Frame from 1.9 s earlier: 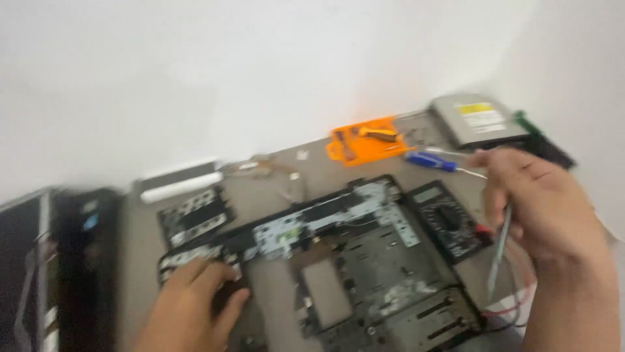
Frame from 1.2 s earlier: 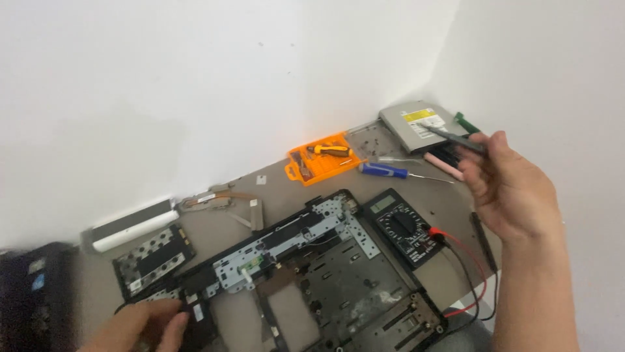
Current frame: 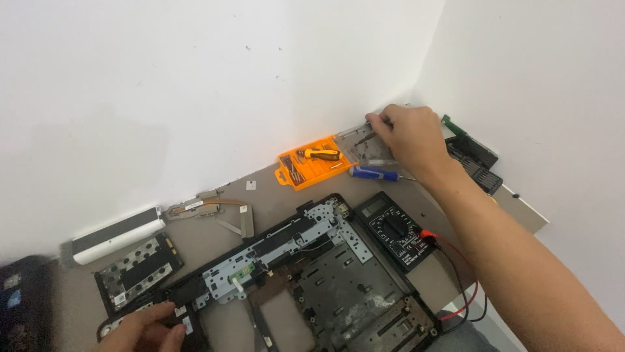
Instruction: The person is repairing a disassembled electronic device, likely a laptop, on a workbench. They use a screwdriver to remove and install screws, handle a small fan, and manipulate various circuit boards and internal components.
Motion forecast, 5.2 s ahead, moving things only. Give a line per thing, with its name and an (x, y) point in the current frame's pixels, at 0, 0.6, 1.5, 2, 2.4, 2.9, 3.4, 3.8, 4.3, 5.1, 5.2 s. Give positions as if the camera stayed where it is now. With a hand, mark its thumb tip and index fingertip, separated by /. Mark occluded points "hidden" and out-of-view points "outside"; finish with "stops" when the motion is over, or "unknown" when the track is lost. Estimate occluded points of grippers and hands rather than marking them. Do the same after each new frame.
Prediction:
slim gray precision screwdriver: (373, 135) (389, 137) (293, 271) (294, 278) (257, 276) (189, 260) (141, 281) (139, 286) (116, 304) (100, 299) (100, 321)
left hand: (187, 327)/(175, 304) (190, 328)/(189, 308) outside (194, 349)/(201, 336) outside/(162, 319) (89, 346)/(97, 350) (95, 343)/(101, 348) (95, 342)/(100, 349) stops
right hand: (371, 115)/(383, 130) (398, 110)/(400, 135) (311, 221)/(315, 243) (308, 266)/(298, 264) (272, 259)/(282, 287) (186, 251)/(204, 261) (132, 281)/(159, 280) (132, 287)/(160, 280) (107, 305)/(132, 303) (76, 336)/(106, 302) (81, 316)/(103, 304)

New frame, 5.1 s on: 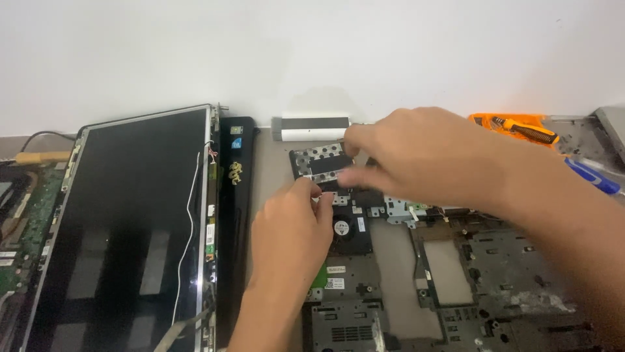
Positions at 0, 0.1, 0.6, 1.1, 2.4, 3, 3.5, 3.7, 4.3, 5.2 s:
slim gray precision screwdriver: (369, 163) (361, 181) (361, 179) hidden hidden hidden outside outside outside outside
left hand: (326, 196)/(317, 207) (326, 196)/(318, 205) (327, 197)/(318, 205) (327, 196)/(318, 206) (325, 196)/(319, 208) (323, 200)/(317, 199) (348, 222)/(343, 215) (354, 222)/(345, 217) (336, 213)/(331, 210) (316, 202)/(309, 203)
right hand: (350, 182)/(363, 169) (357, 168)/(360, 169) (369, 163)/(390, 172) (348, 172)/(344, 158) (361, 183)/(404, 181) (396, 182)/(414, 188) (618, 163)/(617, 174) outside outside outside

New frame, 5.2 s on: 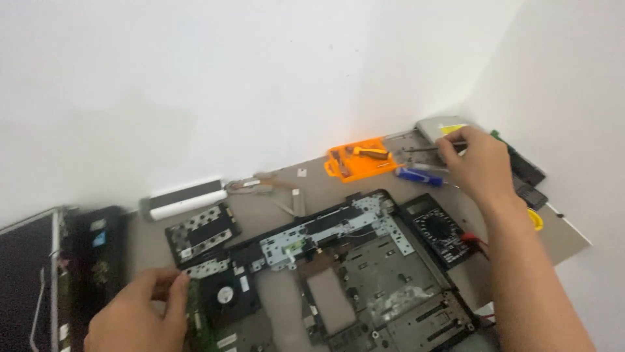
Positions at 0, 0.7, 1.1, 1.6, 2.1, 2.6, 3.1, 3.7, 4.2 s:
slim gray precision screwdriver: (436, 149) (444, 149) (440, 146) (343, 229) (345, 243) (346, 244) (348, 246) (348, 246) (341, 251)
left hand: (182, 282)/(179, 283) (191, 278)/(182, 283) (207, 272)/(204, 268) (264, 280)/(260, 261) (261, 292)/(264, 283) (267, 300)/(259, 303) (263, 300)/(264, 296) (267, 297)/(270, 295) (267, 295)/(267, 292)
right hand: (440, 143)/(443, 148) (452, 143)/(452, 150) (447, 140)/(446, 152) (369, 205)/(362, 221) (368, 219)/(362, 229) (366, 223)/(359, 233) (368, 226)/(361, 233) (368, 227)/(361, 230) (366, 247)/(355, 235)

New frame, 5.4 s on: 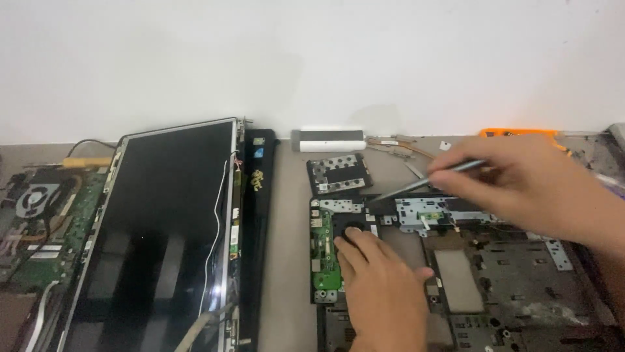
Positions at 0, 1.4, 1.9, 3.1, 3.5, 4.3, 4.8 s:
slim gray precision screwdriver: (428, 181) (359, 191) hidden hidden hidden hidden hidden
left hand: (431, 278)/(364, 233) (402, 258)/(366, 231) (399, 256)/(366, 231) (391, 256)/(366, 232) (390, 258)/(365, 231) (386, 257)/(366, 232) (396, 259)/(366, 232)
right hand: (438, 182)/(430, 178) (350, 198)/(366, 195) (321, 202)/(325, 188) (323, 209)/(357, 189) (321, 203)/(356, 194) (355, 199)/(357, 199) (327, 202)/(360, 190)

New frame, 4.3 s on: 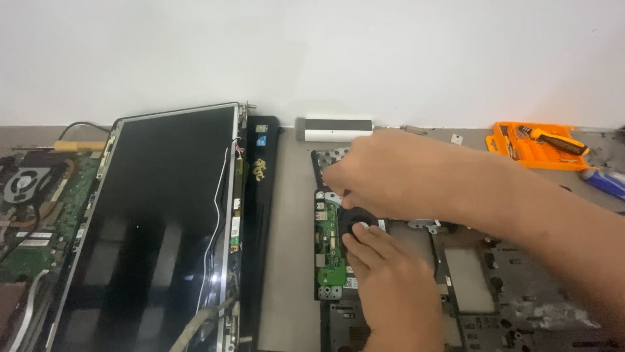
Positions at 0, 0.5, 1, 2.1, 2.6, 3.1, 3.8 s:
left hand: (394, 257)/(373, 230) (403, 259)/(373, 230) (402, 258)/(374, 231) (384, 272)/(350, 246) unknown
right hand: (367, 196)/(369, 196) (335, 199)/(373, 187) (364, 191)/(378, 195) outside outside outside outside

